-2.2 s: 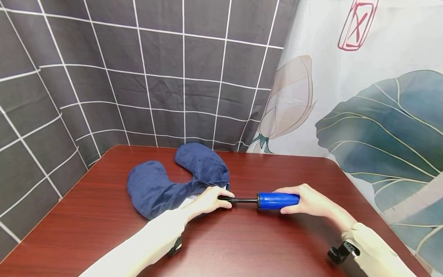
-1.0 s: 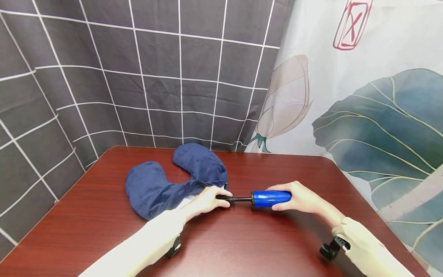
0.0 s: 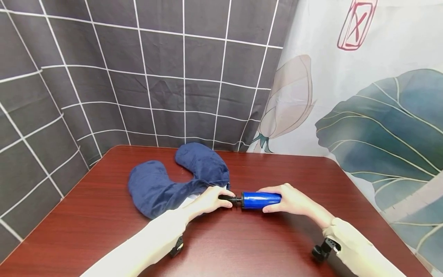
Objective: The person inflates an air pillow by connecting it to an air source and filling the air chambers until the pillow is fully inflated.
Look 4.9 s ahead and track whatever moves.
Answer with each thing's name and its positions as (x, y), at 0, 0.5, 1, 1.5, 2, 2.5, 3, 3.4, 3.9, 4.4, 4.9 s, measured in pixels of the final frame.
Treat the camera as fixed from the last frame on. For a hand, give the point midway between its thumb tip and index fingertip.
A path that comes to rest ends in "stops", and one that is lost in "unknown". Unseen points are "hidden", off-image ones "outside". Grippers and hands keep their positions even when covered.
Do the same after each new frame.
blue hand air pump: (256, 201) (271, 200) (283, 200) (276, 200) (257, 201) (252, 202) (259, 203) (271, 203) (282, 202) (281, 203) (263, 202)
right hand: (262, 204) (280, 202) (294, 203) (285, 203) (261, 203) (257, 204) (265, 205) (279, 206) (293, 204) (290, 205) (269, 204)

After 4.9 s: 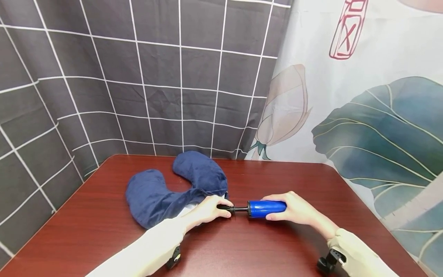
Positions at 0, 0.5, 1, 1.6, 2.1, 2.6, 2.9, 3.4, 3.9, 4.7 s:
blue hand air pump: (262, 209) (251, 210) (255, 211) (274, 210) (280, 208) (261, 209) (251, 210) (255, 210) (271, 210) (279, 210)
right hand: (267, 211) (255, 212) (260, 213) (285, 211) (290, 210) (266, 211) (256, 212) (260, 212) (280, 212) (288, 212)

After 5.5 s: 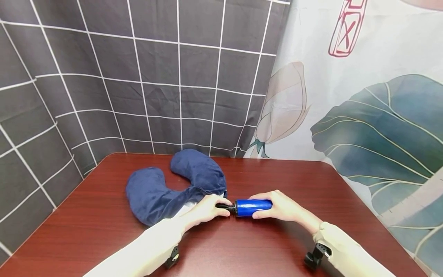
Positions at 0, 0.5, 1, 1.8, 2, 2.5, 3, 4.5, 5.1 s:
blue hand air pump: (250, 208) (256, 208) (273, 208) (277, 207) (268, 208) (250, 210) (254, 212) (275, 206) (252, 205)
right hand: (253, 209) (262, 210) (282, 209) (286, 209) (275, 210) (254, 211) (259, 213) (283, 208) (257, 206)

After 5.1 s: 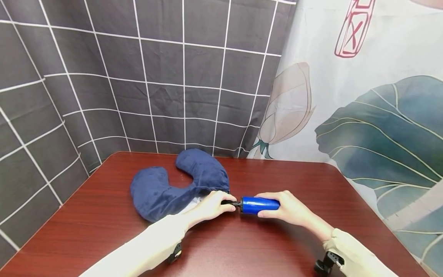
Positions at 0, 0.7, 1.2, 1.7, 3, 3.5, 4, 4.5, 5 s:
blue hand air pump: (255, 205) (262, 206) (275, 206) (285, 205) (254, 204) (258, 205) (276, 206) (288, 206) (275, 204)
right hand: (260, 207) (270, 208) (285, 208) (297, 206) (257, 206) (264, 206) (285, 207) (300, 207) (282, 204)

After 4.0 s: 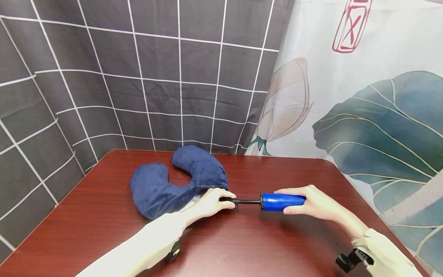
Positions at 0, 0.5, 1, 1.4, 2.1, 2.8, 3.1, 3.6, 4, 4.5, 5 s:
blue hand air pump: (274, 202) (286, 203) (273, 200) (259, 201) (254, 202) (276, 202) (285, 202) (279, 201) (266, 201) (252, 201) (256, 201)
right hand: (283, 204) (298, 203) (280, 201) (263, 202) (261, 205) (287, 205) (296, 205) (288, 203) (272, 204) (257, 203) (262, 203)

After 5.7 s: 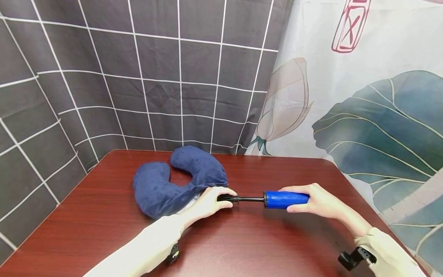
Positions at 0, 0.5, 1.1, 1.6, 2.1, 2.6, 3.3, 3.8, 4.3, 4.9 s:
blue hand air pump: (277, 200) (286, 199) (269, 199) (254, 198) (259, 199) (275, 199) (285, 198) (267, 199) (254, 198) (260, 198)
right hand: (287, 202) (298, 201) (275, 201) (258, 200) (265, 201) (284, 201) (295, 199) (274, 200) (258, 200) (267, 200)

